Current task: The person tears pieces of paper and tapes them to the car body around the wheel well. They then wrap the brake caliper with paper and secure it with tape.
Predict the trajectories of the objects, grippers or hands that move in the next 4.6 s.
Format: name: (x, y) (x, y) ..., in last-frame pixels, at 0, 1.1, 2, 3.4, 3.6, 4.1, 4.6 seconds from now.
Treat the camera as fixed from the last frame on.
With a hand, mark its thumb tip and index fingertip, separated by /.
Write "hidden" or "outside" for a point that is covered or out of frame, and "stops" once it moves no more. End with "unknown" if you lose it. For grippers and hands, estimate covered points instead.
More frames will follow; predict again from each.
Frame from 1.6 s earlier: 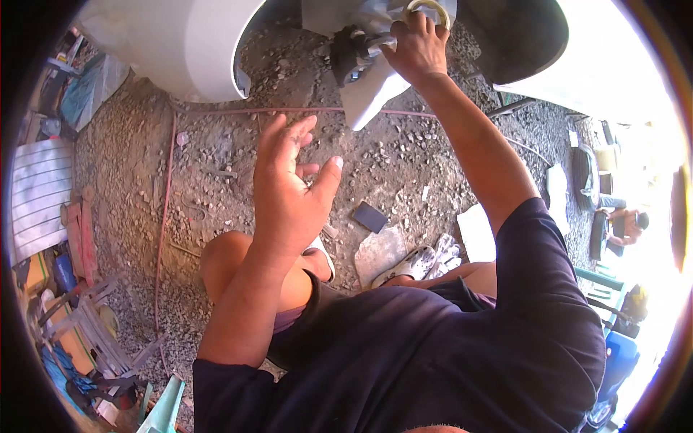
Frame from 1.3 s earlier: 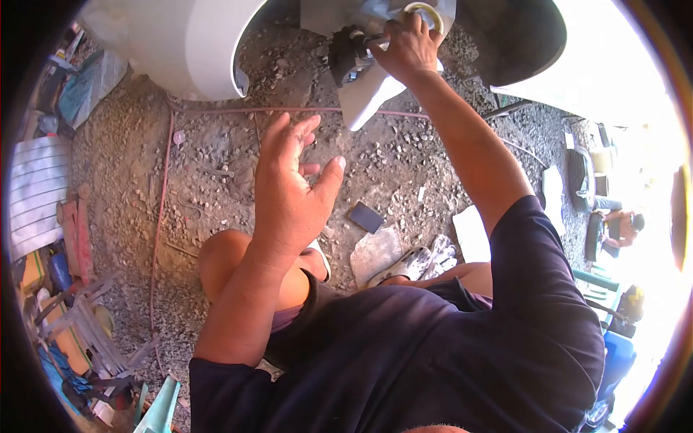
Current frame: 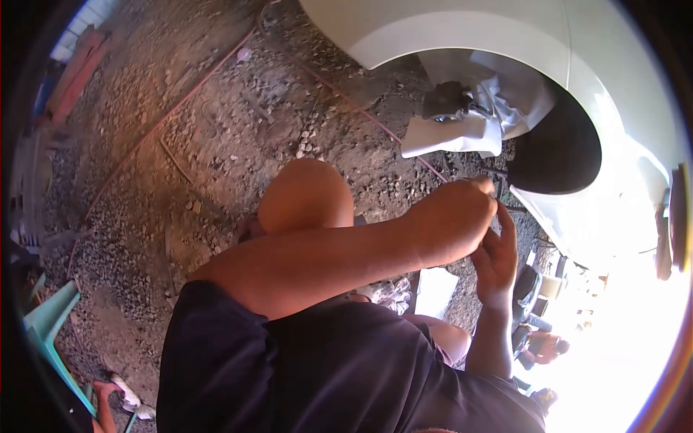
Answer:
roll of masking tape: (484, 186) hidden (458, 251) hidden hidden hidden hidden
strip of masking tape: hidden hidden (443, 227) hidden hidden (415, 109) (411, 108)
left hand: (473, 222)/(475, 209) (413, 243)/(414, 245) (407, 224)/(406, 217) (421, 107)/(418, 98) (419, 114)/(415, 100) (419, 113)/(415, 104) (418, 115)/(418, 118)
right hand: (472, 241)/(495, 202) (433, 270)/(433, 252) (458, 227)/(456, 223) (496, 325)/(498, 322) (498, 317)/(500, 313) (496, 320)/(497, 316) (493, 323)/(494, 318)

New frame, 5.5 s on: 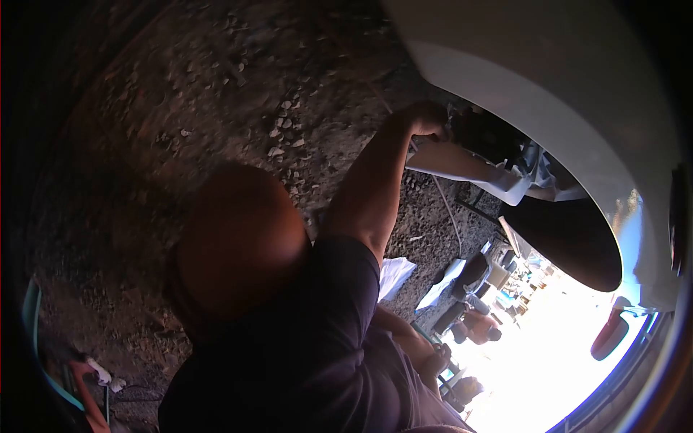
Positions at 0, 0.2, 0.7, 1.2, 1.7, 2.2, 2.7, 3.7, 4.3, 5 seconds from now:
left hand: (444, 140)/(436, 133) (449, 142)/(442, 136) (450, 143)/(457, 121) (453, 132)/(458, 116) (456, 129)/(459, 125) (450, 122)/(453, 121) (451, 124)/(452, 119) (447, 120)/(446, 115) (443, 130)/(441, 128) (448, 132)/(451, 125)
right hand: (441, 348)/(444, 342) (442, 348)/(444, 342) (439, 350)/(443, 342) (441, 349)/(443, 343) (437, 350)/(439, 345) (433, 352)/(435, 347) (429, 353)/(431, 348) stops

